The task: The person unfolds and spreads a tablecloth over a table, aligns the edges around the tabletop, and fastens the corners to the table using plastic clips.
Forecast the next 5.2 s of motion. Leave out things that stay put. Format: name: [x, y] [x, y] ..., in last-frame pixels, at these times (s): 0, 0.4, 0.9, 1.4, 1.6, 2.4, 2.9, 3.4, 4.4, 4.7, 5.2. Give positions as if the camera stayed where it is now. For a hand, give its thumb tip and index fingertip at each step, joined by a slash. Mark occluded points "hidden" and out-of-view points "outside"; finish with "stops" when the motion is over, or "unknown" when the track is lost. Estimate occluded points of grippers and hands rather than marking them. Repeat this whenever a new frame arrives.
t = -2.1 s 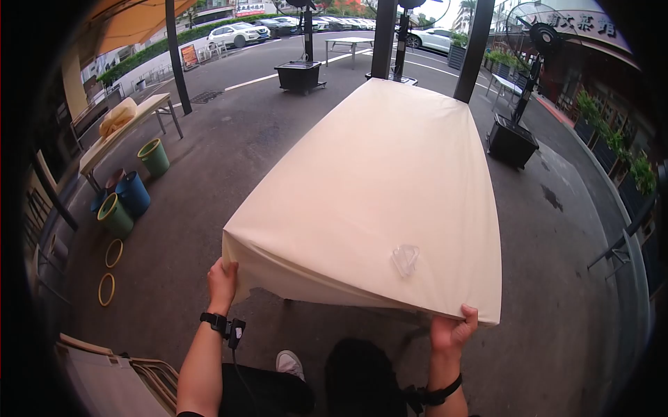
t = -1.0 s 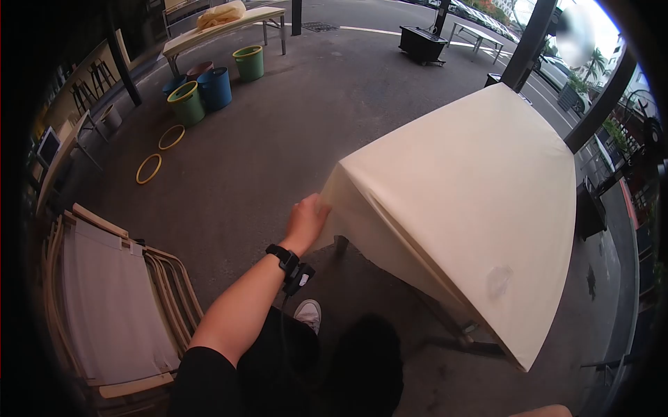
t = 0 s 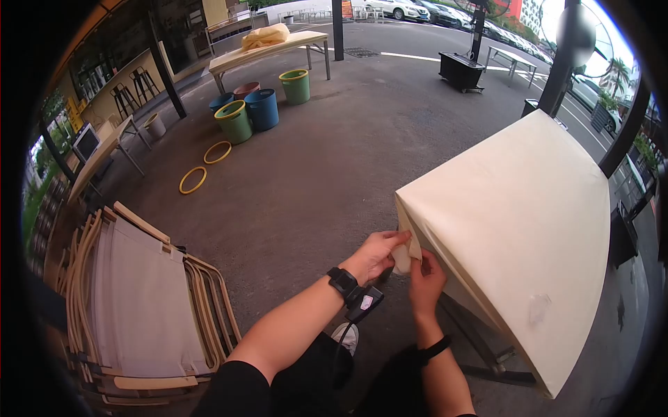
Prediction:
cream tablecloth: [519, 224] [518, 226] [522, 223] [523, 218] [525, 219] [533, 215] [539, 218] [541, 221] stops
left hand: [408, 232]/[410, 236] [418, 230]/[419, 230] [408, 221]/[420, 223] [403, 222]/[417, 222] [406, 212]/[420, 216] [411, 203]/[428, 205] [412, 194]/[437, 199] stops
right hand: [414, 258]/[417, 249] [415, 266]/[420, 256] [452, 245]/[452, 232] [462, 236]/[452, 221] [474, 239]/[458, 222] [497, 273]/[485, 257] [470, 283]/[470, 261] [484, 283]/[484, 264] [508, 325]/[515, 303] [532, 341]/[534, 318] [534, 364]/[537, 346]

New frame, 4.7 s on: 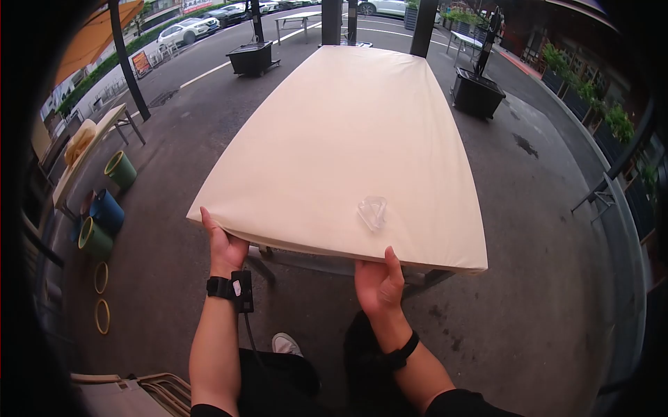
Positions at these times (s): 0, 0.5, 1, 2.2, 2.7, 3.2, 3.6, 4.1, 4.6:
cream tablecloth: [350, 141] [349, 138] [351, 139] [345, 140] [342, 142] [328, 156] stops
clear plastic clip: [375, 210] [375, 210] [375, 210] [388, 187] [265, 272] [224, 274] [220, 250] [217, 242] [218, 233]
left hand: [200, 207]/[229, 196] [202, 208]/[229, 199] [194, 206]/[222, 196] [200, 209]/[224, 200] [187, 222]/[230, 212] [215, 269]/[222, 260] [217, 251]/[225, 245] [219, 241]/[225, 239] [221, 231]/[228, 231]
right hand: [390, 247]/[383, 224] [414, 264]/[409, 244] [437, 242]/[417, 222] [381, 197]/[389, 185] [264, 285]/[257, 262] [224, 281]/[216, 259] [216, 258]/[220, 257] [213, 249]/[214, 251] [214, 244]/[214, 244]

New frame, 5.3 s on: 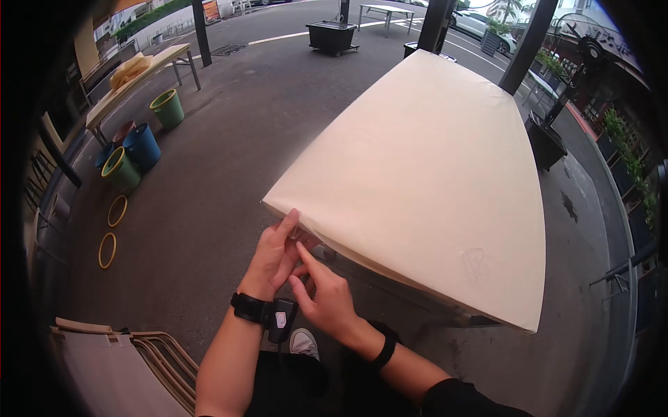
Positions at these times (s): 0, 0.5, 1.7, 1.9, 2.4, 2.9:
cream tablecloth: [430, 167] [445, 163] [508, 201] stops
clear plastic clip: [474, 265] [476, 262] [488, 340] [494, 332] [494, 329] [505, 318]
left hand: [292, 210]/[306, 212] [298, 194]/[304, 195] [489, 342]/[489, 336] [494, 336]/[494, 331] [494, 327]/[493, 322] [499, 324]/[498, 320]
right hand: [298, 278]/[300, 248] [480, 274]/[488, 265] [500, 342]/[499, 338] [497, 342]/[493, 340] [502, 339]/[496, 338] [513, 333]/[505, 334]

